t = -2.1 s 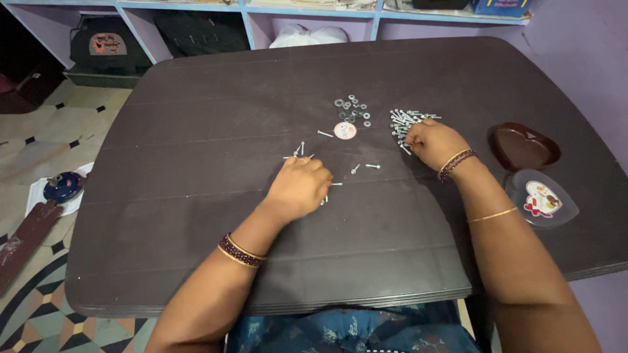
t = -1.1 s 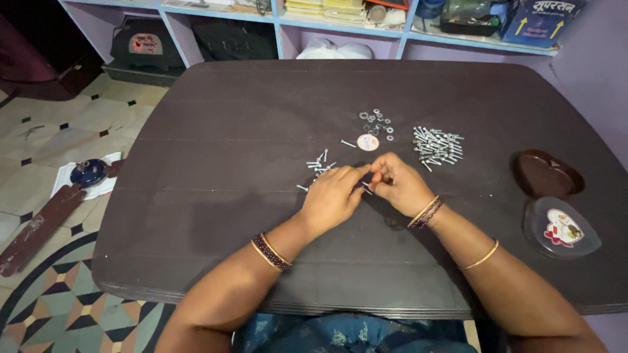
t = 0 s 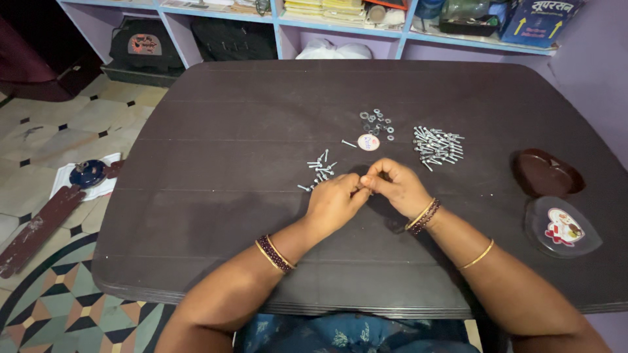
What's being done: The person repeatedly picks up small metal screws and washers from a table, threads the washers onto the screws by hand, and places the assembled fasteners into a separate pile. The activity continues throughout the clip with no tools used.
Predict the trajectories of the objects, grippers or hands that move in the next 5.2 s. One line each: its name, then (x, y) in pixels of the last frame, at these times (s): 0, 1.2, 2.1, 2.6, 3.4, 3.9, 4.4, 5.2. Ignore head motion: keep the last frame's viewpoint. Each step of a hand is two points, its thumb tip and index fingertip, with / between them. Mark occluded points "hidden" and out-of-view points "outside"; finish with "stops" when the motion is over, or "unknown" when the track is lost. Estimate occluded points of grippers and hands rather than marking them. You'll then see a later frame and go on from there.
small silver screw: (363, 183) (369, 177) (450, 127) hidden hidden hidden hidden hidden
small silver screw: hidden hidden hidden (346, 174) (343, 165) (346, 167) (367, 151) (467, 124)
left hand: (369, 189)/(356, 190) (354, 195)/(361, 189) (357, 184)/(365, 174) (345, 176)/(353, 165) (343, 166)/(343, 163) (345, 168)/(346, 164) (339, 167)/(345, 161) (339, 170)/(345, 165)
right hand: (364, 178)/(367, 180) (373, 182)/(368, 166) (457, 121)/(450, 120) (439, 116)/(438, 109) (349, 170)/(349, 160) (350, 172)/(349, 160) (366, 158)/(361, 149) (470, 125)/(465, 116)

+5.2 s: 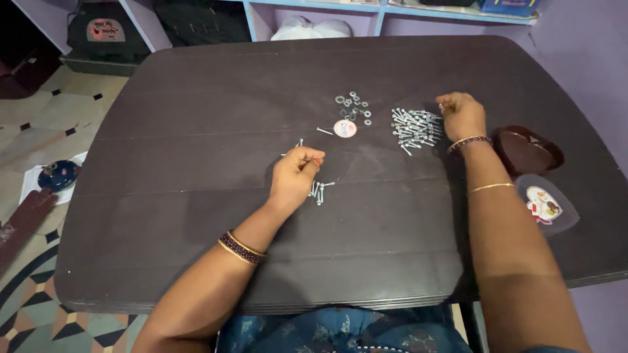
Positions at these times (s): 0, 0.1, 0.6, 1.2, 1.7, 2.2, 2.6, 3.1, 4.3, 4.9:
small silver screw: (442, 107) (440, 111) (435, 119) hidden hidden hidden hidden hidden hidden hidden
small silver screw: (325, 130) (325, 130) (325, 130) (325, 130) (330, 137) (345, 152) (345, 155) (331, 163) (327, 158) (326, 160)
small bunch of silver screws: (316, 188) (316, 188) (316, 188) (316, 188) (313, 170) (315, 176) (321, 181) (324, 192) stops
left hand: (314, 162)/(320, 156) (314, 161)/(320, 156) (314, 166)/(320, 159) (305, 155)/(298, 135) (338, 179)/(318, 147) (341, 186)/(324, 154) (343, 184)/(329, 152) (325, 162)/(324, 157) (325, 158)/(326, 156) (331, 165)/(321, 150)
right hand: (444, 108)/(439, 99) (444, 112)/(439, 103) (445, 116)/(433, 111) (348, 136)/(350, 121) (344, 150)/(332, 142) (354, 155)/(349, 146) (354, 160)/(344, 139) (336, 169)/(328, 147) (329, 161)/(332, 159) (331, 166)/(328, 154)

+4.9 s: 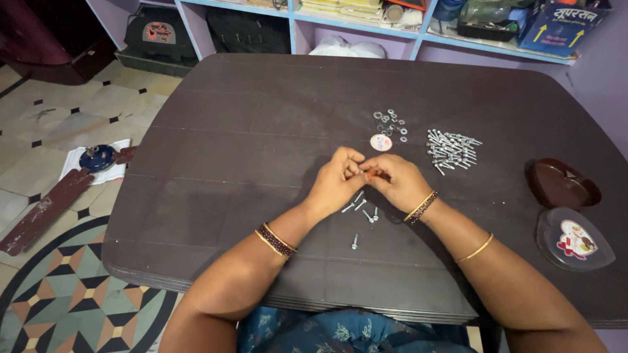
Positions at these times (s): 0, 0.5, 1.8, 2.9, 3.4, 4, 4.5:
small silver screw: (363, 172) (403, 141) (378, 168) (493, 138) (478, 141) hidden hidden
small bunch of silver screws: (358, 203) (346, 184) (358, 172) (366, 170) stops
left hand: (366, 177)/(358, 161) (374, 234)/(382, 189) (366, 194)/(369, 187) (379, 199)/(368, 191) (379, 198)/(367, 191) (379, 193)/(367, 186) (376, 194)/(366, 186)
right hand: (367, 178)/(365, 166) (408, 149)/(401, 136) (379, 176)/(373, 166) (497, 143)/(496, 137) (484, 144)/(481, 138) (481, 145)/(478, 141) (412, 156)/(426, 131)

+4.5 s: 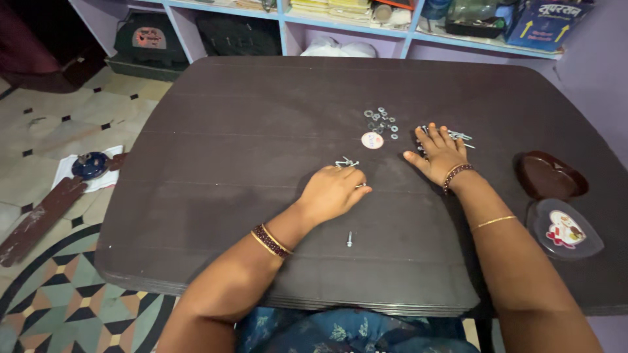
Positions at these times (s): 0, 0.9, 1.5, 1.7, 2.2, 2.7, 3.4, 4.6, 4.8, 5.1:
silver screw with washer: (349, 239) (349, 239) (349, 239) (349, 239) (349, 239) (349, 239) (349, 239) (352, 238) (357, 240) (364, 240)
small silver screw: hidden hidden hidden (355, 163) (359, 167) (362, 163) (359, 165) (397, 136) (439, 118) (472, 110)
left hand: (369, 192)/(359, 185) (368, 191)/(359, 185) (359, 176)/(362, 169) (354, 165)/(356, 150) (354, 166)/(356, 155) (360, 173)/(356, 170) (365, 176)/(357, 177) (349, 240)/(353, 219) (353, 237)/(354, 225) (373, 228)/(368, 217)
right hand: (405, 154)/(418, 128) (397, 151)/(419, 126) (396, 154)/(420, 128) (385, 152)/(387, 136) (361, 171)/(360, 163) (366, 168)/(363, 157) (363, 166)/(365, 168) (399, 143)/(395, 128) (438, 124)/(437, 112) (471, 113)/(473, 103)

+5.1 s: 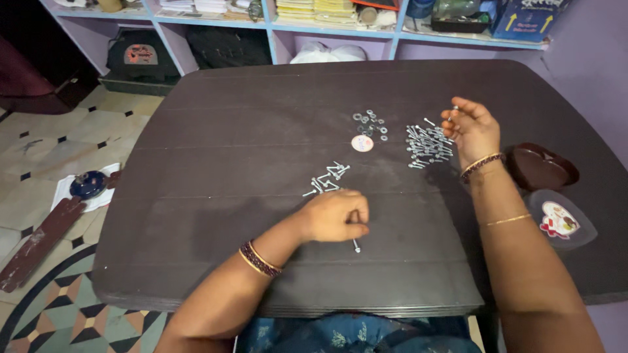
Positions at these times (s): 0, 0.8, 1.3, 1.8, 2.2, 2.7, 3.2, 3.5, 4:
small silver screw: (454, 109) (427, 121) hidden hidden hidden hidden hidden hidden hidden
small bunch of silver screws: (327, 180) (329, 182) (321, 180) (331, 187) (333, 194) stops
left hand: (364, 232)/(359, 221) (366, 215)/(353, 198) (369, 209)/(352, 208) (329, 156)/(333, 179) (341, 173)/(340, 172) (340, 172)/(342, 165) (341, 168)/(339, 167) (342, 169)/(342, 166) (337, 169)/(336, 166)
right hand: (454, 111)/(455, 101) (436, 123)/(427, 119) (424, 130)/(414, 124) (329, 198)/(334, 190) (345, 175)/(351, 169) (348, 171)/(347, 167) (345, 172)/(350, 168) (342, 170)/(345, 173) (343, 170)/(343, 159)

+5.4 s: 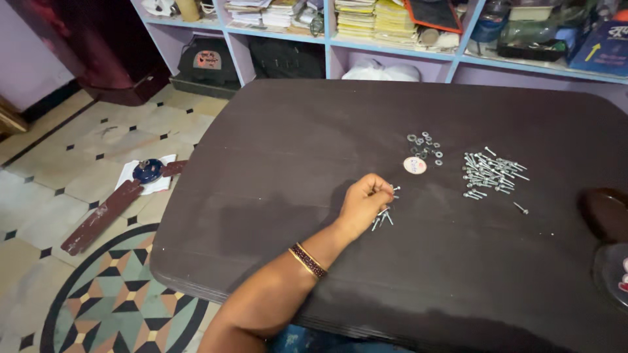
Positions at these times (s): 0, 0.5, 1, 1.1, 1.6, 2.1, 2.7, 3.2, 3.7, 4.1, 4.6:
small silver screw: (391, 194) (396, 194) (394, 197) (394, 196) (421, 182) (518, 150) (529, 164) hidden hidden hidden hidden
silver screw with washer: (521, 208) (521, 208) (521, 208) (521, 208) (521, 208) (521, 208) (521, 208) (510, 208) (418, 203) (410, 209) (411, 205)
small bunch of silver screws: (383, 212) (383, 212) (383, 212) (383, 212) (387, 203) (391, 194) (391, 193) (391, 193) (385, 196) stops
left hand: (389, 195)/(388, 193) (390, 195)/(389, 192) (392, 193)/(390, 189) (394, 193)/(390, 190) (400, 199)/(398, 191) (408, 220)/(401, 190) (408, 222)/(401, 192) (407, 219)/(398, 188) (417, 221)/(408, 206) (410, 215)/(398, 210) (411, 209)/(404, 205)
right hand: (522, 268)/(506, 256) (400, 198)/(395, 185) (400, 204)/(398, 196) (402, 205)/(398, 197) (428, 191)/(429, 184) (521, 154)/(521, 150) (530, 164)/(527, 160) (507, 209)/(514, 211) (418, 206)/(409, 202) (410, 201)/(414, 204) (415, 192)/(421, 200)

